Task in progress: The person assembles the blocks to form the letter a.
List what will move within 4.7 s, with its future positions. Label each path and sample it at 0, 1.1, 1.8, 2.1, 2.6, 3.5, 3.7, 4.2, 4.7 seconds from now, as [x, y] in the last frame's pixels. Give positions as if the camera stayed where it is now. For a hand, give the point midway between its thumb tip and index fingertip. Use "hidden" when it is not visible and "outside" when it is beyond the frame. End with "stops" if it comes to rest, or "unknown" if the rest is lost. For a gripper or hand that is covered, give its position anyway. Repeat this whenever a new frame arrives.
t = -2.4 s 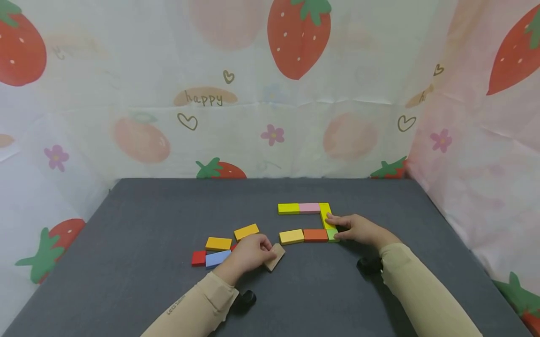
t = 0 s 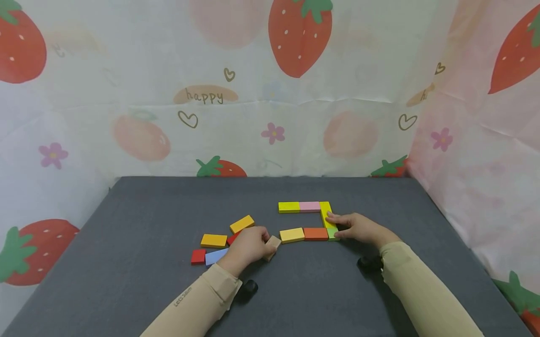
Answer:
golden yellow block: [213, 241] [213, 241] [213, 241] [214, 241] [213, 241] [227, 238] [241, 244] [260, 269] [264, 276]
left hand: [270, 241] [265, 236] [224, 227] [213, 232] [212, 237] [227, 234] [238, 239] [254, 262] [258, 270]

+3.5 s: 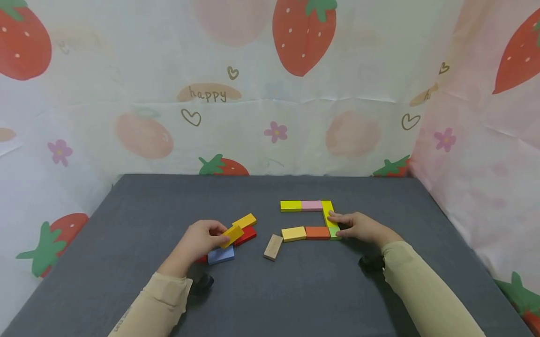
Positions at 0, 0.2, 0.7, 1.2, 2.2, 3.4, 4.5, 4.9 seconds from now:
golden yellow block: [230, 236] [243, 242] [263, 266] [267, 273] [277, 275] stops
left hand: [229, 232] [240, 237] [256, 260] [260, 268] [270, 271] stops

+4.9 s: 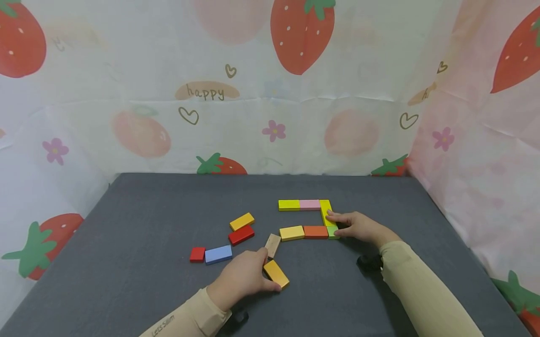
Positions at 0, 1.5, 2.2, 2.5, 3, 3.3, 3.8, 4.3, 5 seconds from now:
left hand: [272, 270] [271, 267] [268, 255] [271, 239] [271, 238] [271, 241] [268, 243] [264, 265] [269, 266]

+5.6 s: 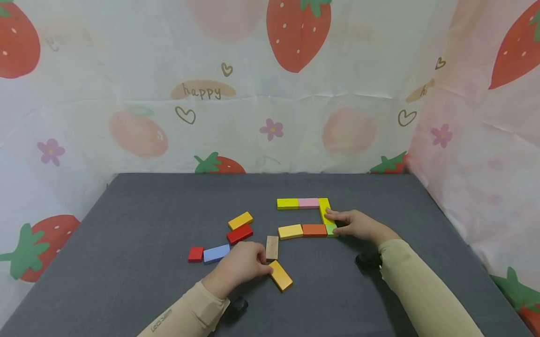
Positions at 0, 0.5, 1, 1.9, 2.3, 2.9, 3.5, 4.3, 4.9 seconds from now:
light blue block: [216, 253] [217, 253] [218, 253] [223, 258] [240, 254] [281, 256] [309, 271] [309, 283] [309, 284]
left hand: [265, 261] [238, 246] [219, 242] [223, 252] [238, 247] [276, 247] [302, 260] [300, 275] [296, 279]

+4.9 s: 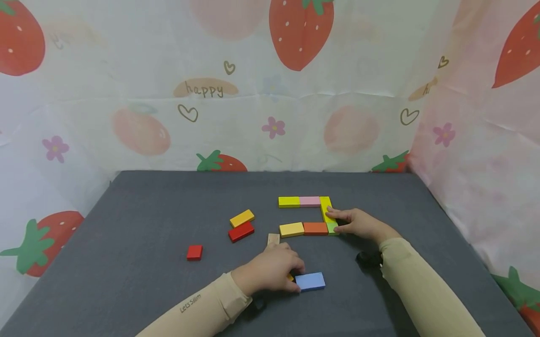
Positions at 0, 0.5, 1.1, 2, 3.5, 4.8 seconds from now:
left hand: [296, 277] [295, 281] [294, 280] [282, 273] [271, 239] [272, 240]

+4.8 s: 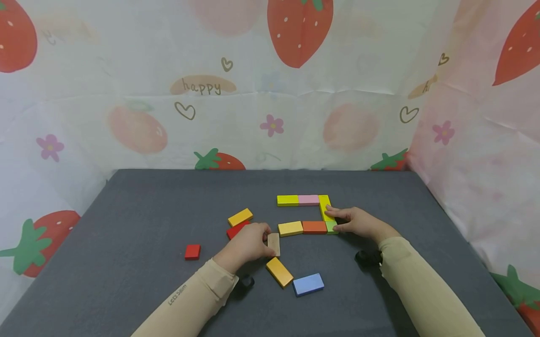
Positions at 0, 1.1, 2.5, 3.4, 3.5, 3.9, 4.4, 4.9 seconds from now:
golden yellow block: [279, 271] [282, 272] [293, 279] hidden hidden hidden hidden hidden
left hand: [271, 239] [270, 260] [297, 280] stops

